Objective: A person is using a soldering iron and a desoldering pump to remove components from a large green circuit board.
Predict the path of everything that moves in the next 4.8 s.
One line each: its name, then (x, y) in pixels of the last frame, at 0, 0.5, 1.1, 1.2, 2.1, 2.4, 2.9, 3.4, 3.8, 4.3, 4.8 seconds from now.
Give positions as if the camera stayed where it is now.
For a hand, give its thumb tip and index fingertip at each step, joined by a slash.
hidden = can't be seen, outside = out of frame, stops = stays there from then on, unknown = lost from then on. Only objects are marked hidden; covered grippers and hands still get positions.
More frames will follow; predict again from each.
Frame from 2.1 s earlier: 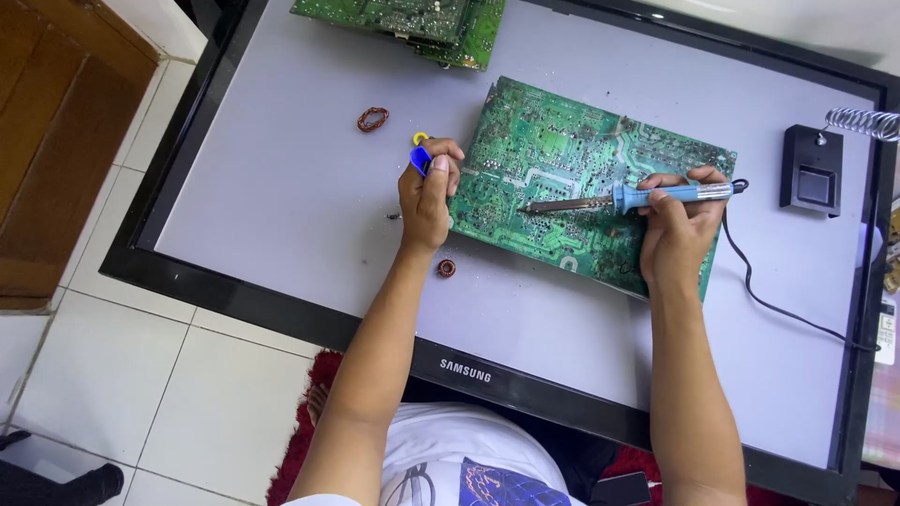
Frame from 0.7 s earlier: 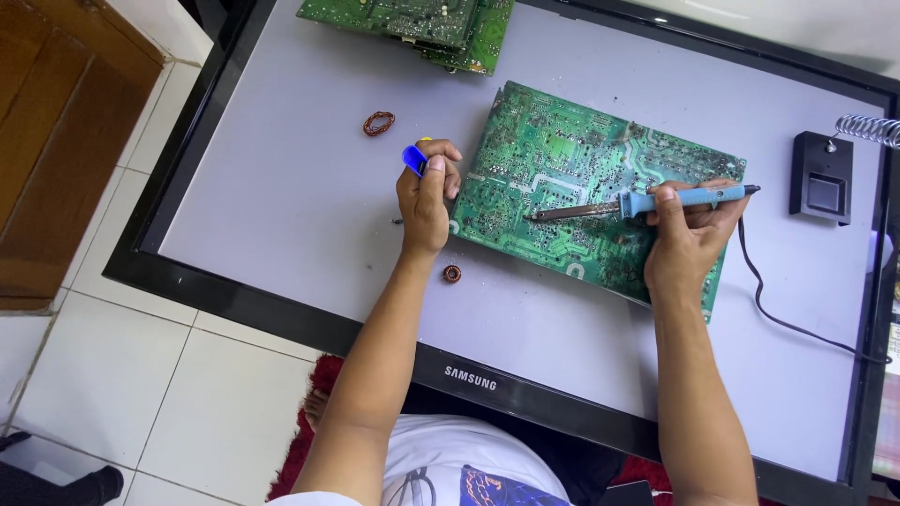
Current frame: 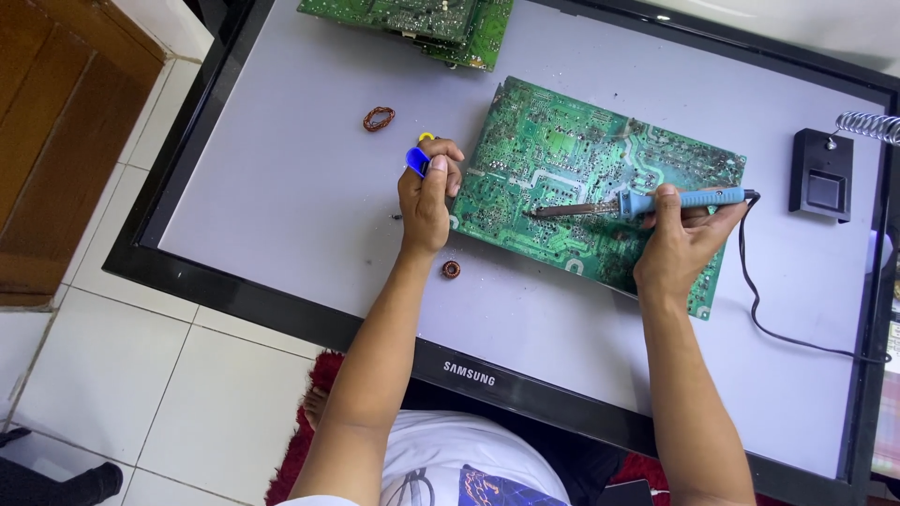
light blue soldering iron: (638, 204) (640, 202) (602, 204) (600, 203) (635, 200) stops
left hand: (438, 160)/(461, 163) (437, 156)/(458, 162) (440, 158)/(461, 162) (433, 156)/(454, 160) (423, 151)/(444, 157) (421, 154)/(444, 158) (425, 156)/(448, 161) stops
right hand: (670, 186)/(711, 187) (674, 184)/(701, 191) (620, 200)/(655, 189) (627, 197)/(656, 186) (664, 200)/(696, 186) (662, 199)/(698, 189) (670, 181)/(699, 181) (675, 179)/(704, 202) (664, 191)/(691, 178) (665, 180)/(686, 186) (664, 183)/(691, 179)

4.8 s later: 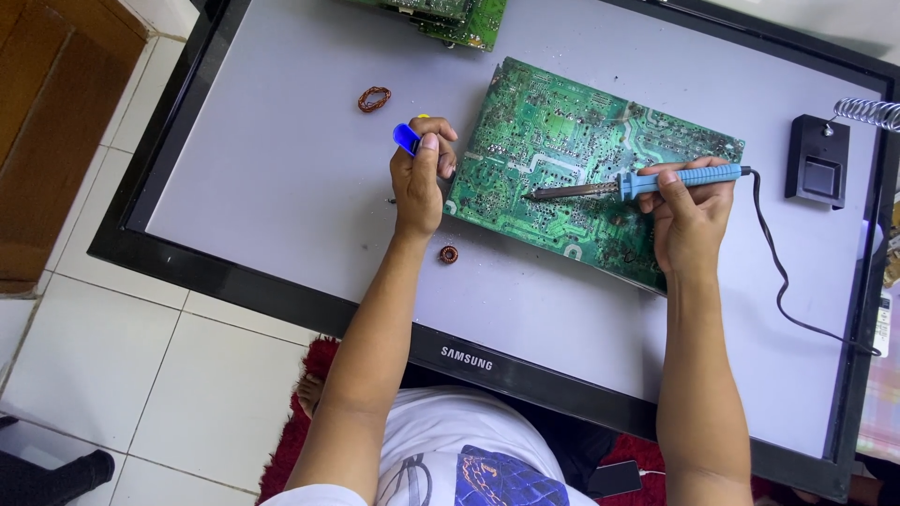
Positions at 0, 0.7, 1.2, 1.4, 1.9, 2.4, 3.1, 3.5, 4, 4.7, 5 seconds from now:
light blue soldering iron: (637, 184) (640, 190) (635, 187) (637, 186) (640, 197) (638, 168) (606, 121) (606, 118) (602, 112) (556, 92) (560, 94)
right hand: (665, 168)/(692, 164) (660, 183)/(702, 176) (665, 175)/(696, 173) (668, 167)/(699, 173) (678, 174)/(710, 192) (674, 144)/(706, 143) (626, 76)/(643, 76) (628, 72)/(645, 68) (618, 66)/(637, 56) (551, 55)/(559, 31) (564, 63)/(566, 33)

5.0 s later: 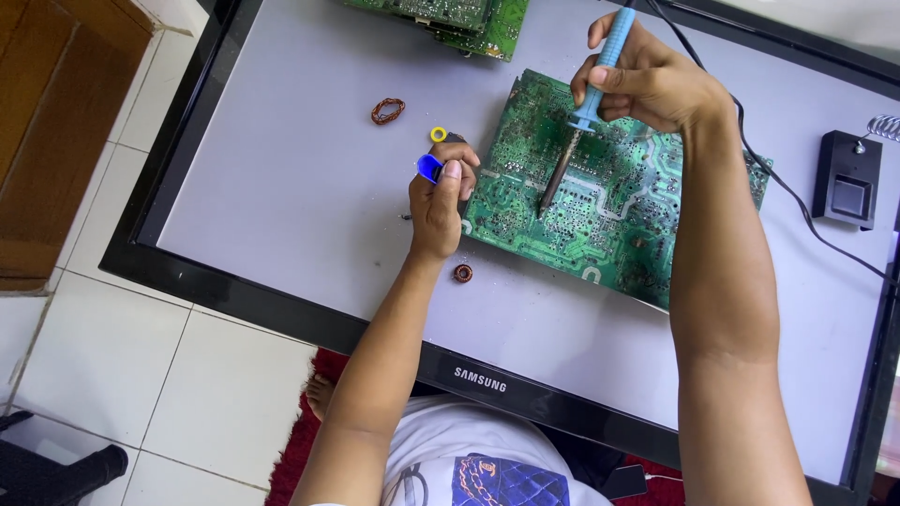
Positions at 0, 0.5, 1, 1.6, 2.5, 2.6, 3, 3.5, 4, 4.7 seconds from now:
light blue soldering iron: (585, 111) (635, 137) (661, 207) (660, 232) (697, 237) (705, 235) (682, 232) (675, 225) (687, 226) (685, 232)
blue desoldering pump: (435, 171) (438, 172) (441, 172) (424, 163) (557, 176) (565, 178) (438, 152) (433, 155) (478, 143) (468, 149)
left hand: (453, 164)/(476, 167) (457, 165)/(477, 170) (459, 166)/(481, 171) (436, 147)/(460, 137) (608, 205)/(590, 163) (597, 188)/(595, 163) (478, 134)/(466, 123) (443, 148)/(465, 165) (495, 146)/(504, 173) (488, 148)/(501, 169)
right hand: (591, 80)/(593, 49) (663, 110)/(675, 79) (701, 192)/(726, 198) (703, 226)/(726, 234) (744, 232)/(766, 239) (756, 230)/(777, 238) (725, 227)/(747, 231) (708, 224)/(742, 223) (725, 221)/(753, 217) (729, 228)/(755, 225)

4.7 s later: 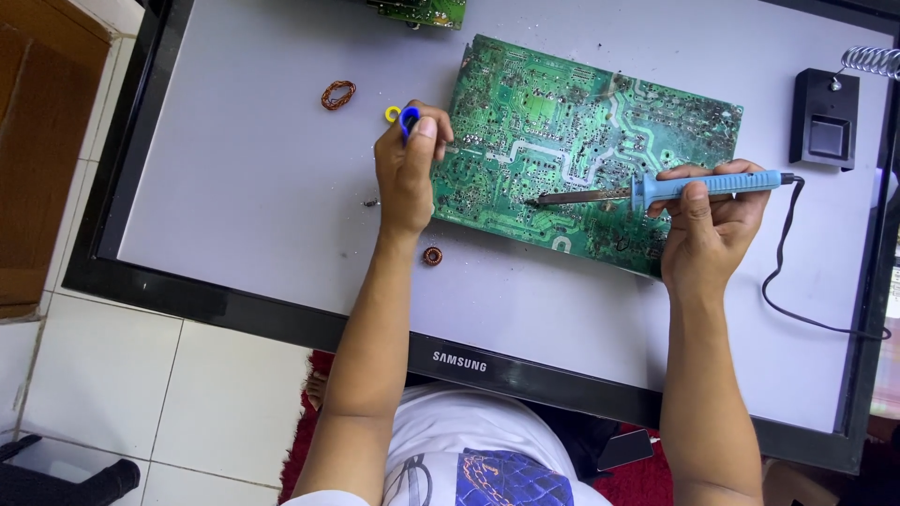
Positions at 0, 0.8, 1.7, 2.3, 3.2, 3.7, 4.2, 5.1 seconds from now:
blue desoldering pump: (411, 125) (401, 127) (358, 139) (365, 142) (372, 142) (377, 142) (348, 141) (466, 163)
left hand: (430, 121)/(450, 142) (423, 128)/(447, 127) (374, 123)/(393, 139) (382, 126)/(403, 142) (392, 129)/(411, 143) (394, 124)/(417, 141) (358, 122)/(377, 132) (489, 147)/(503, 161)
right hand: (696, 182)/(723, 176) (692, 182)/(719, 175) (678, 194)/(714, 178) (682, 207)/(713, 178) (680, 183)/(705, 173) (680, 161)/(709, 157) (691, 148)/(721, 154) (668, 158)/(700, 141)

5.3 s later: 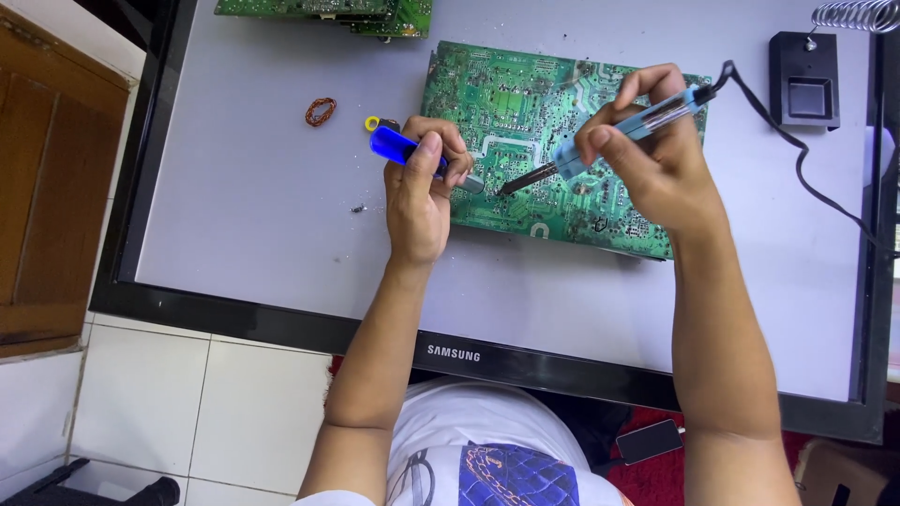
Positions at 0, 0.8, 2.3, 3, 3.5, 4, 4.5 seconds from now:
light blue soldering iron: (593, 146) (645, 139) (617, 153) (596, 150) (587, 157) (590, 156) (598, 151)
blue desoldering pump: (419, 159) (448, 158) (364, 150) (355, 137) (354, 145) (354, 148) (399, 152)
left hand: (436, 141)/(456, 153) (467, 144)/(485, 157) (345, 132)/(398, 160) (365, 129)/(390, 130) (365, 137)/(389, 140) (365, 137)/(387, 140) (407, 143)/(436, 141)
right hand: (595, 131)/(625, 111) (679, 99)/(710, 95) (639, 123)/(668, 115) (604, 133)/(641, 119) (591, 144)/(628, 132) (597, 136)/(631, 130) (608, 130)/(638, 123)

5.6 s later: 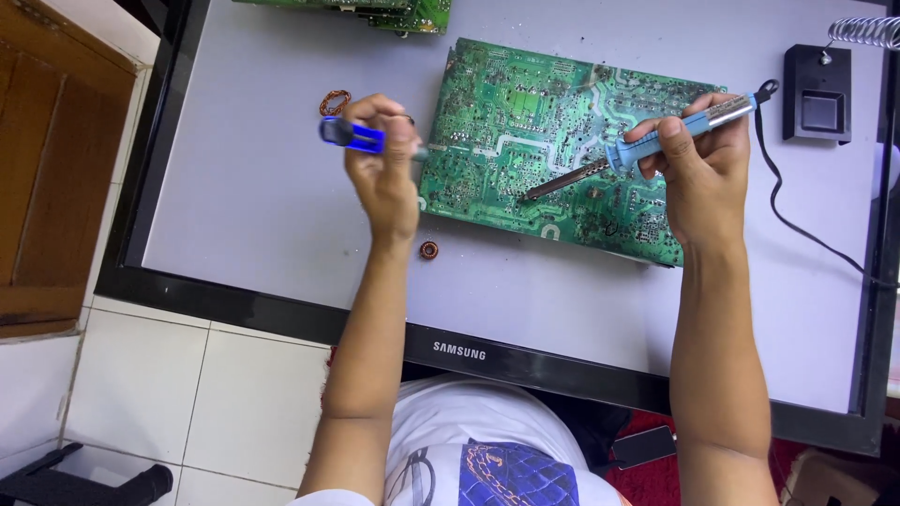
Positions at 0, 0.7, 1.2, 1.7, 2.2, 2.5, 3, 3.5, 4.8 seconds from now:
light blue soldering iron: (636, 149) (632, 146) (631, 144) (620, 129) (617, 126) (607, 131) (612, 124) (616, 129) (627, 147)
blue desoldering pump: (370, 139) (391, 141) (378, 123) (362, 135) (376, 138) (378, 142) (376, 142) (376, 143) (458, 149)
left hand: (402, 122)/(396, 115) (376, 127)/(416, 163) (390, 120)/(412, 126) (373, 126)/(394, 133) (388, 132)/(410, 137) (390, 133)/(412, 138) (390, 136)/(410, 144) (389, 135)/(408, 145) (477, 143)/(497, 155)
right hand: (668, 117)/(693, 115) (648, 121)/(688, 117) (653, 116)/(689, 106) (635, 98)/(672, 83) (631, 103)/(672, 81) (615, 108)/(666, 87) (623, 94)/(666, 81) (633, 97)/(670, 93) (652, 120)/(683, 117)

